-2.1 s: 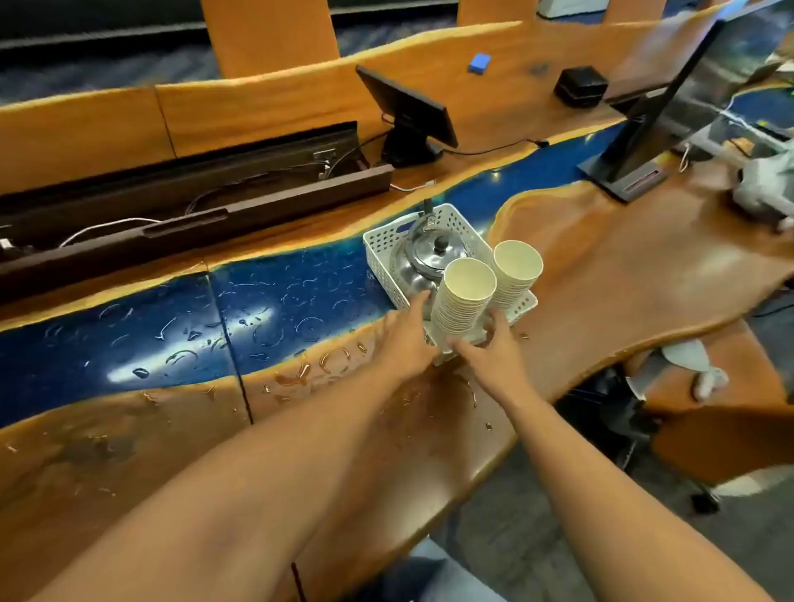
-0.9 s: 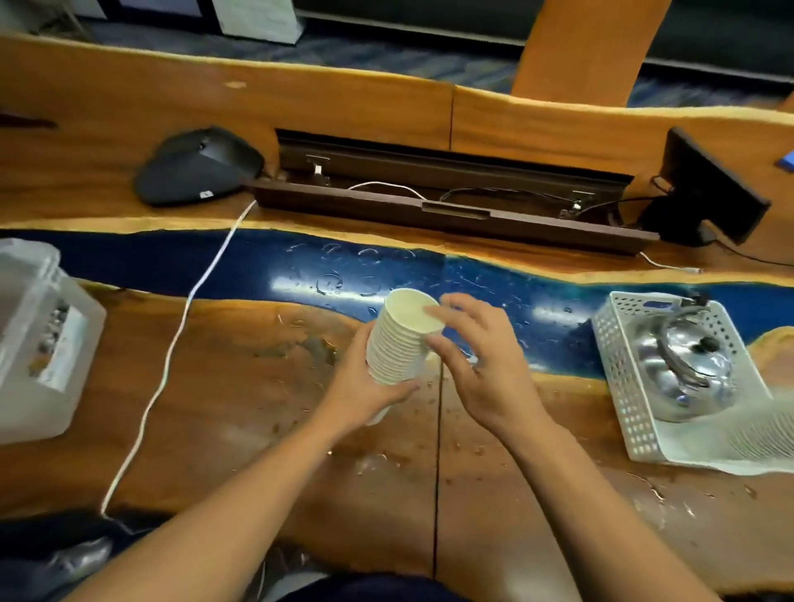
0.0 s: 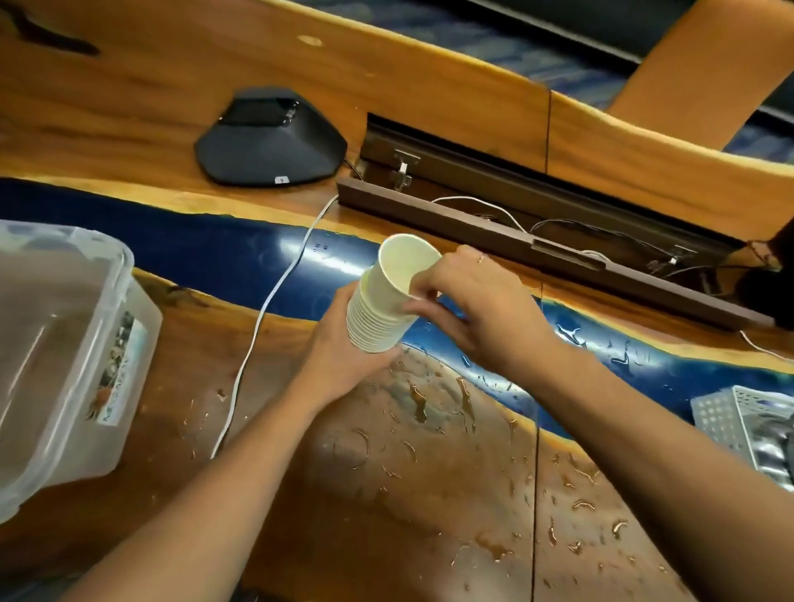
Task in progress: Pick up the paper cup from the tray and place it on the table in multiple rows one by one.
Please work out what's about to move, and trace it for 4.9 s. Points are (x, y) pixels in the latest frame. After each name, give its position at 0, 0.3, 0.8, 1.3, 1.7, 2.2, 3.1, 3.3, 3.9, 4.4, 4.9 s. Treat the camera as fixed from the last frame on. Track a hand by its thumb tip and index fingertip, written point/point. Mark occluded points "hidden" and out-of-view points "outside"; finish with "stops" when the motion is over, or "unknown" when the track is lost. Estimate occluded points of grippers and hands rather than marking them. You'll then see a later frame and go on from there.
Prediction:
stack of paper cups: (376, 321) (322, 306) (334, 324) (347, 314) (371, 329) (373, 335) (364, 335) (364, 335) (363, 334) (363, 335) (381, 339)
white paper cup: (399, 273) (404, 178) (357, 242) stops
white paper cup: hidden hidden hidden hidden (379, 311) (386, 318) (409, 253) (401, 258) stops
left hand: (406, 351)/(373, 287) (351, 343)/(307, 287) (360, 361)/(315, 302) (375, 353)/(335, 294) (396, 364)/(356, 300) (397, 369)/(361, 304) (385, 370)/(344, 304) (385, 370)/(343, 305) (387, 367)/(348, 305) (386, 368)/(348, 307) (407, 379)/(378, 309)
right hand: (408, 298)/(419, 292) (423, 206)/(420, 200) (369, 253)/(362, 244) (365, 326)/(355, 307) (390, 338)/(387, 334) (392, 352)/(393, 341) (417, 267)/(414, 257) (408, 269)/(406, 260) (408, 268)/(405, 256) (406, 258)/(406, 228) (402, 364)/(387, 344)

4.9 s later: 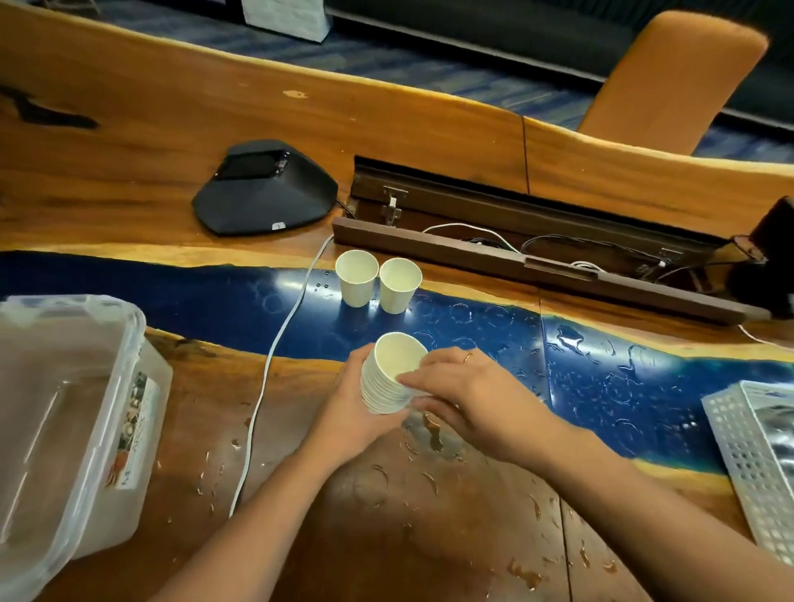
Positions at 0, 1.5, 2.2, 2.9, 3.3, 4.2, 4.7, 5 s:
stack of paper cups: (392, 374) (411, 376) (416, 374) (389, 388) (382, 407) (411, 392) (441, 431) (451, 430)
white paper cup: hidden (421, 339) (427, 332) (485, 267) (451, 314) (441, 297) stops
left hand: (422, 412)/(387, 345) (434, 418)/(407, 341) (442, 416)/(416, 341) (417, 432)/(375, 359) (409, 456)/(370, 380) (434, 438)/(399, 363) (465, 475)/(440, 398) (476, 476)/(452, 396)
right hand: (417, 398)/(399, 379) (453, 377)/(435, 368) (463, 369)/(451, 364) (524, 298)/(519, 278) (464, 328)/(459, 320) (454, 311)/(447, 299) (469, 440)/(467, 439) (491, 444)/(482, 431)

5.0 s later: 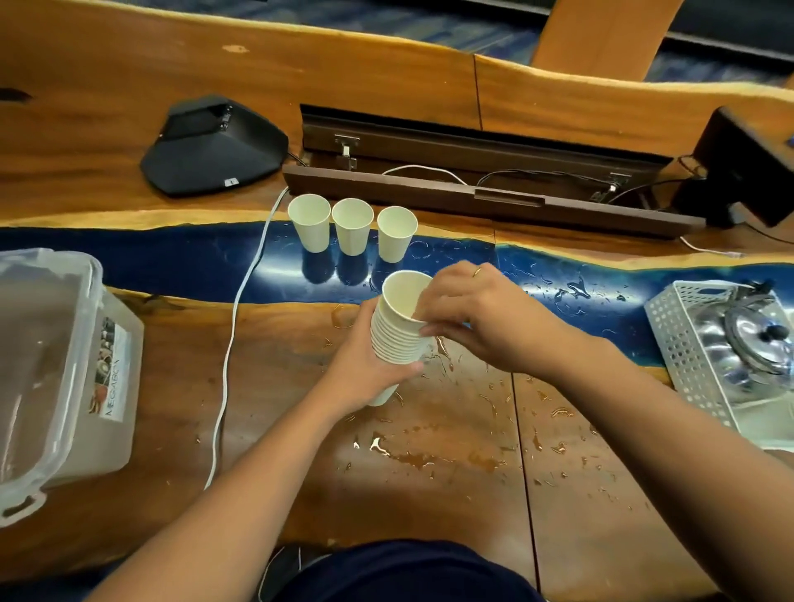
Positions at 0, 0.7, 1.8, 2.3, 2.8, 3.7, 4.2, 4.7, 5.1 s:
stack of paper cups: (398, 334) (394, 349) (390, 318) (393, 319) (404, 314) (395, 317) (433, 313) (442, 324) (457, 332)
white paper cup: (407, 302) (467, 246) (434, 236) (428, 248) (434, 235) stops
white paper cup: hidden hidden hidden hidden hidden hidden (438, 282) (471, 253) (500, 236)
left hand: (422, 370)/(397, 306) (420, 383)/(389, 314) (414, 354)/(382, 287) (419, 356)/(387, 287) (426, 351)/(399, 280) (421, 346)/(399, 287) (461, 335)/(438, 274) (472, 343)/(445, 277) (481, 361)/(457, 294)
right hand: (425, 331)/(419, 324) (480, 262)/(478, 251) (416, 240)/(429, 190) (391, 238)/(392, 198) (441, 261)/(434, 206) (429, 306)/(411, 295) (465, 288)/(447, 283) (501, 262)/(490, 244) (516, 245)/(513, 234)

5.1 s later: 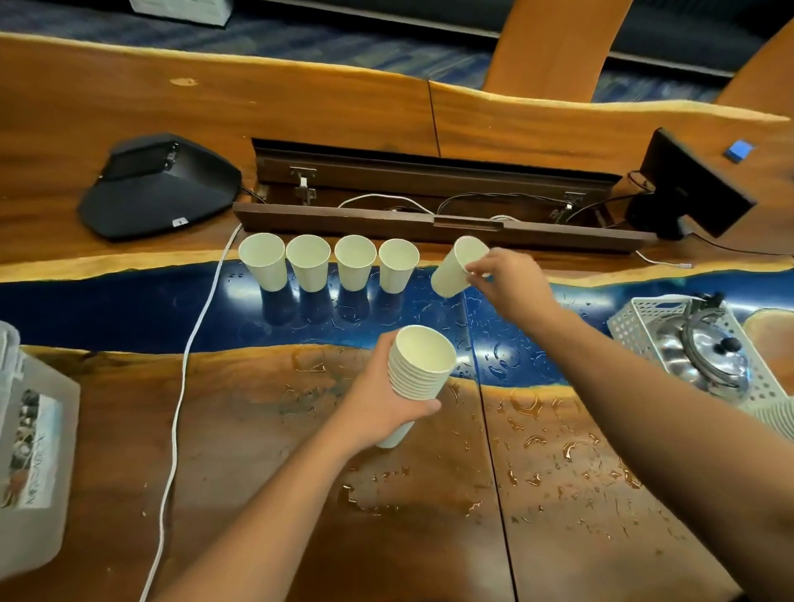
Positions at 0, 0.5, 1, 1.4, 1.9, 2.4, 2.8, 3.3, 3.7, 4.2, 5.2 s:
stack of paper cups: (416, 376) (402, 361) (405, 357) (403, 372) (429, 397) (457, 411) (473, 398) (456, 377) (462, 371) (457, 364) (460, 358)
white paper cup: (459, 266) (437, 269) stops
white paper cup: hidden hidden hidden hidden (433, 358) (460, 364) (480, 362) (505, 269) (489, 268) (477, 268) (475, 268)
left hand: (442, 405)/(414, 336) (429, 393)/(399, 325) (430, 387)/(400, 322) (432, 395)/(405, 334) (464, 420)/(430, 352) (495, 441)/(455, 368) (510, 428)/(469, 356) (491, 396)/(452, 334) (493, 392)/(455, 330) (487, 385)/(449, 325) (491, 381)/(451, 319)
right hand: (473, 277)/(469, 265) (447, 270)/(442, 263) (434, 264)/(438, 240) (425, 348)/(410, 342) (456, 378)/(435, 366) (489, 406)/(471, 382) (513, 391)/(494, 376) (554, 268)/(543, 254) (504, 273)/(502, 265) (494, 279)/(487, 270) (487, 278)/(484, 257)

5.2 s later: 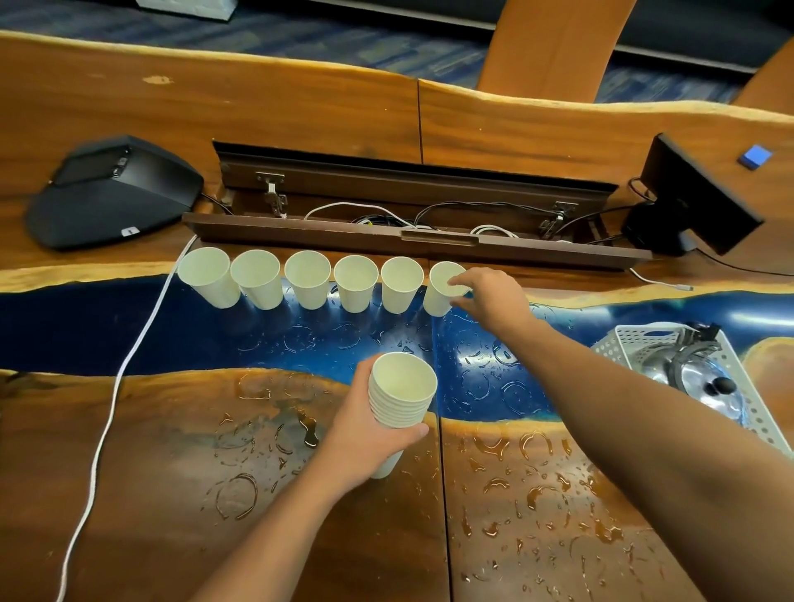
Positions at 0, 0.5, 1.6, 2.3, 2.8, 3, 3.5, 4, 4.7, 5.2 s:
stack of paper cups: (399, 401) (402, 409) (417, 445) (420, 445) (424, 423) (431, 422) (430, 421) (431, 428) (459, 423) (477, 434)
white paper cup: hidden hidden (429, 400) (503, 337) (494, 311) (491, 304) (490, 297) stops
left hand: (432, 429)/(393, 355) (440, 433)/(405, 361) (458, 476)/(417, 389) (453, 476)/(419, 396) (455, 452)/(423, 379) (463, 450)/(432, 377) (462, 451)/(430, 377) (462, 462)/(433, 386) (500, 448)/(462, 375) (518, 458)/(485, 381)
right hand: (452, 302)/(451, 277) (426, 405)/(412, 388) (463, 435)/(442, 416) (516, 355)/(513, 348) (506, 324)/(505, 315) (503, 317)/(503, 308) (501, 312)/(502, 293) (511, 309)/(508, 299) (498, 399)/(491, 393) (515, 432)/(495, 413)

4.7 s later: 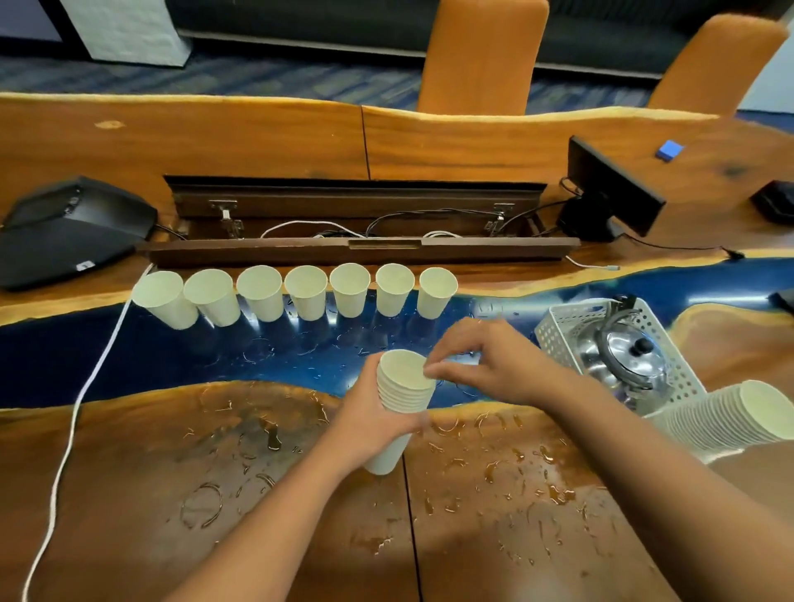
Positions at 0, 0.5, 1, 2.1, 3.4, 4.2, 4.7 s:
stack of paper cups: (401, 401) (417, 408) (438, 412) (433, 381) (437, 374) (430, 377) (419, 400)
white paper cup: hidden (424, 376) (467, 345) (475, 296) (471, 293) (471, 281) (480, 294)
left hand: (438, 417)/(401, 358) (454, 424)/(421, 360) (475, 426)/(445, 357) (465, 405)/(432, 337) (467, 399)/(437, 333) (461, 398)/(427, 333) (460, 398)/(414, 351)
right hand: (425, 369)/(422, 367) (443, 397)/(427, 385) (488, 356)/(479, 342) (480, 304)/(479, 301) (478, 314)/(470, 266) (466, 297)/(468, 242) (444, 379)/(423, 365)

